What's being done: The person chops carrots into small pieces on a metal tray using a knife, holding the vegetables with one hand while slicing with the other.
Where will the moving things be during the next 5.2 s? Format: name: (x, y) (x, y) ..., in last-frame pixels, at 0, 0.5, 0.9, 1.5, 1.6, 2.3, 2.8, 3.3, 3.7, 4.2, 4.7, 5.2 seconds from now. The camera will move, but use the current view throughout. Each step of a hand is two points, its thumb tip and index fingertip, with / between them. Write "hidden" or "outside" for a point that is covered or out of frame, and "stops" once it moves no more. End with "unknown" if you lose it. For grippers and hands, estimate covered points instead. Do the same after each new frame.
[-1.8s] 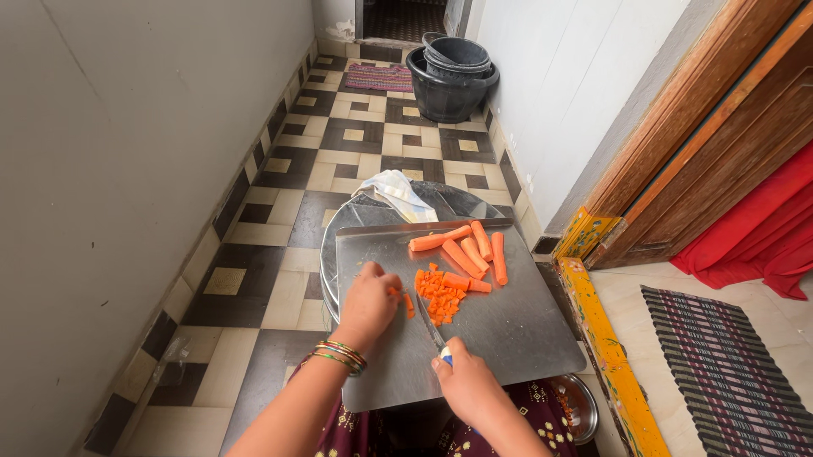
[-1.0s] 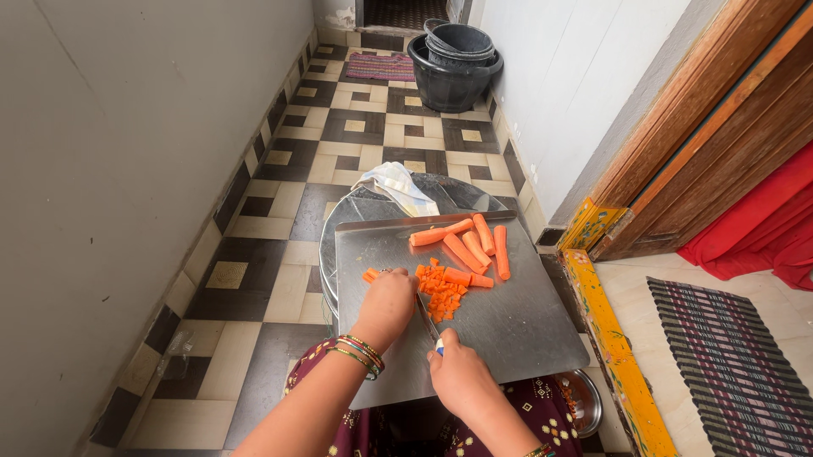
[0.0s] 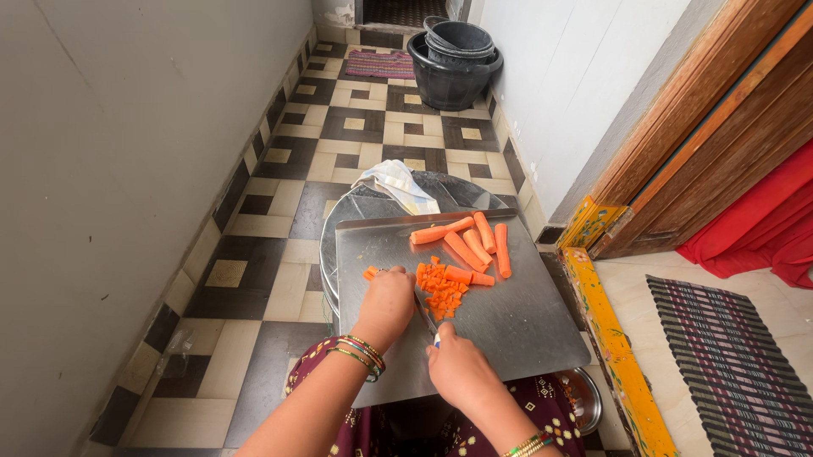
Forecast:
left hand: (404, 296)/(407, 289) (405, 290)/(403, 291) (403, 299)/(406, 294) (398, 294)/(399, 289) (396, 291)/(400, 289) (401, 289)/(398, 289) (399, 291)/(401, 287) (394, 288)/(397, 289) (397, 290)/(396, 291) (392, 290)/(397, 289) (408, 292)/(410, 291) (376, 274)/(379, 263)
right hand: (430, 347)/(446, 342) (430, 350)/(444, 339) (426, 346)/(441, 338) (434, 347)/(448, 336) (429, 347)/(443, 339) (431, 346)/(446, 337) (417, 331)/(433, 322) (428, 349)/(444, 341) (421, 338)/(436, 327) (423, 346)/(439, 338) (434, 341)/(448, 334) (443, 359)/(460, 353)

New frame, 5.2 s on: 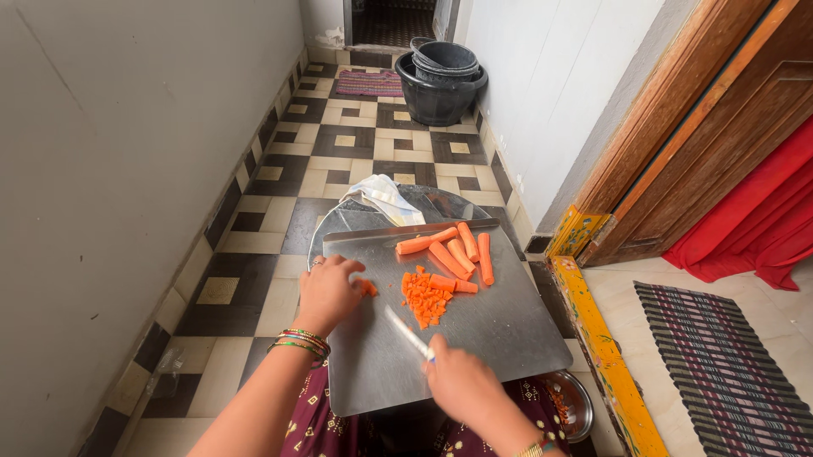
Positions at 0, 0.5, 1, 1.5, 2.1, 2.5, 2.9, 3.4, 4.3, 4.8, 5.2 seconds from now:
small knife with blue and white handle: (415, 340) (417, 333) (418, 335) (405, 321) (412, 331) (408, 322) (408, 330) (403, 320) (404, 322) (410, 334) (403, 326)
bunch of thin carrot strips: (366, 288) (384, 298) (396, 303) hidden hidden hidden hidden hidden hidden hidden hidden
left hand: (358, 283)/(360, 272) (383, 296)/(380, 296) (384, 301)/(389, 302) (383, 303)/(388, 303) (385, 301)/(388, 302) (393, 304)/(388, 304) (379, 298)/(383, 299) (385, 304)/(382, 305) (379, 302)/(384, 301) (385, 297)/(383, 307) (377, 300)/(382, 305)
right hand: (424, 363)/(441, 357) (423, 356)/(437, 349) (422, 359)/(438, 354) (405, 333)/(418, 326) (416, 354)/(431, 341) (409, 342)/(422, 325) (412, 352)/(427, 344) (405, 339)/(419, 322) (407, 344)/(422, 325) (415, 357)/(430, 352) (408, 349)/(423, 337)

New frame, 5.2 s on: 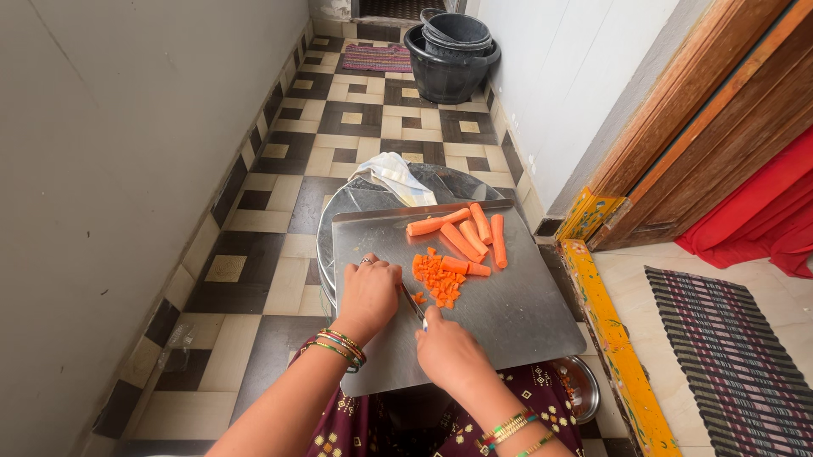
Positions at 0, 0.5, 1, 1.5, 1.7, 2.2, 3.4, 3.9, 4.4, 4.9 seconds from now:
small knife with blue and white handle: (417, 310) (417, 313) (411, 304) (422, 318) (420, 315) (405, 298) (430, 318) (425, 306) (422, 305) (415, 297)
right hand: (421, 333)/(436, 321) (422, 338)/(437, 331) (413, 324)/(428, 316) (425, 340)/(440, 333) (423, 337)/(439, 331) (404, 315)/(418, 307) (432, 340)/(446, 333) (429, 329)/(442, 321) (425, 328)/(439, 319) (416, 315)/(431, 306)

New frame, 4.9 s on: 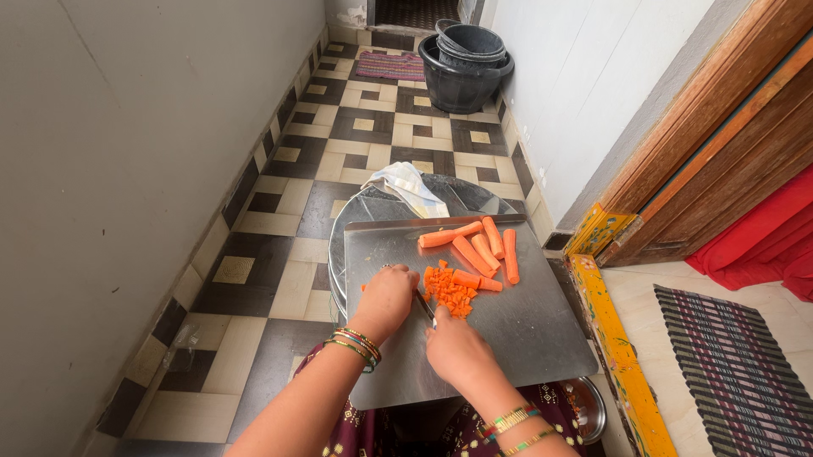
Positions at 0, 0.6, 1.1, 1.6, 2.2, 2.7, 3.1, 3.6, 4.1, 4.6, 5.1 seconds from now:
small knife with blue and white handle: (427, 310) (436, 316) (429, 311) (432, 313) (438, 318) (423, 307) (436, 314) (425, 310) (447, 325) (433, 329) (427, 318)
small carrot sliver: (363, 287) (363, 287) (363, 287) (363, 287) (363, 287) (363, 287) (363, 287) (363, 287) (379, 292) (394, 297) hidden
left hand: (407, 291)/(409, 292) (406, 294)/(411, 290) (407, 292)/(408, 289) (405, 292)/(409, 292) (406, 292)/(406, 294) (401, 294)/(406, 293) (403, 291)/(405, 293) (400, 292)/(406, 291) (398, 276)/(409, 275) (392, 293)/(390, 295) (401, 290)/(406, 286)
right hand: (428, 329)/(443, 320) (440, 341)/(453, 336) (429, 329)/(442, 319) (436, 335)/(450, 328) (442, 339)/(456, 334) (424, 325)/(436, 318) (441, 338)/(456, 334) (426, 331)/(440, 323) (450, 344)/(462, 338) (438, 353)/(449, 339) (432, 341)/(445, 326)

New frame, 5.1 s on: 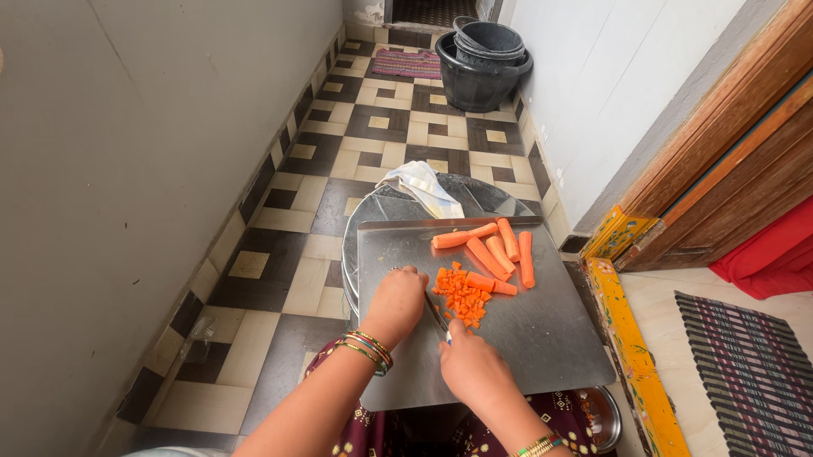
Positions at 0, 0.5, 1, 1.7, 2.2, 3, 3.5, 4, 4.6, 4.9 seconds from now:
small knife with blue and white handle: (440, 321) (444, 325) (433, 315) (430, 315) (441, 321) (438, 327) (428, 316) (435, 320) (428, 318) (478, 325)
left hand: (414, 292)/(420, 288) (414, 291)/(416, 290) (410, 293)/(417, 290) (407, 291)/(412, 289) (412, 290)/(411, 288) (408, 292)/(403, 291) (404, 293)/(406, 291) (409, 294)/(405, 293) (401, 292)/(406, 292) (437, 290)/(445, 288)
right hand: (444, 345)/(458, 330) (448, 351)/(463, 341) (434, 336)/(448, 325) (432, 339)/(447, 331) (444, 344)/(459, 333) (441, 353)/(458, 331) (428, 337)/(441, 330) (441, 345)/(454, 328) (432, 343)/(447, 333) (486, 346)/(499, 337)

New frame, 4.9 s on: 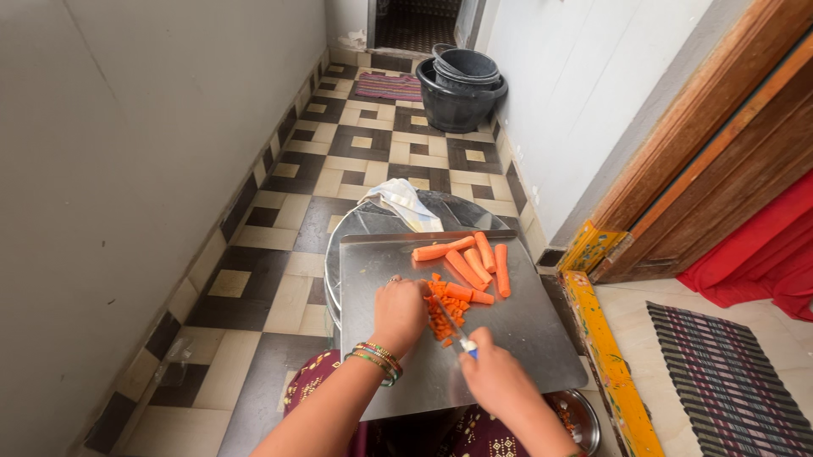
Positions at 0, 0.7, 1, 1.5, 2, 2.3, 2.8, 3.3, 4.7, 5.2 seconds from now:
small knife with blue and white handle: (457, 333) (453, 350) (447, 327) (422, 305) (436, 318) (434, 314) (435, 304) (424, 291) (435, 309) (419, 306)
thick peeled carrot chunk: (459, 292) (462, 290) (389, 263) (375, 289) (404, 286) (409, 288) (410, 288) (414, 292) (418, 301) (418, 301)
left hand: (417, 300)/(425, 297) (459, 298)/(459, 288) (391, 265)/(391, 256) (377, 294)/(374, 280) (411, 294)/(406, 270) (411, 292)/(407, 284) (410, 294)/(408, 282) (410, 295)/(408, 285) (420, 315)/(411, 294) (420, 316)/(409, 298)
right hand: (464, 352)/(477, 343) (464, 369)/(462, 347) (458, 348)/(465, 336) (422, 324)/(434, 323) (435, 336)/(447, 327) (437, 333)/(452, 331) (444, 321)/(459, 326) (430, 304)/(449, 317) (443, 329)/(459, 328) (427, 326)/(440, 321)

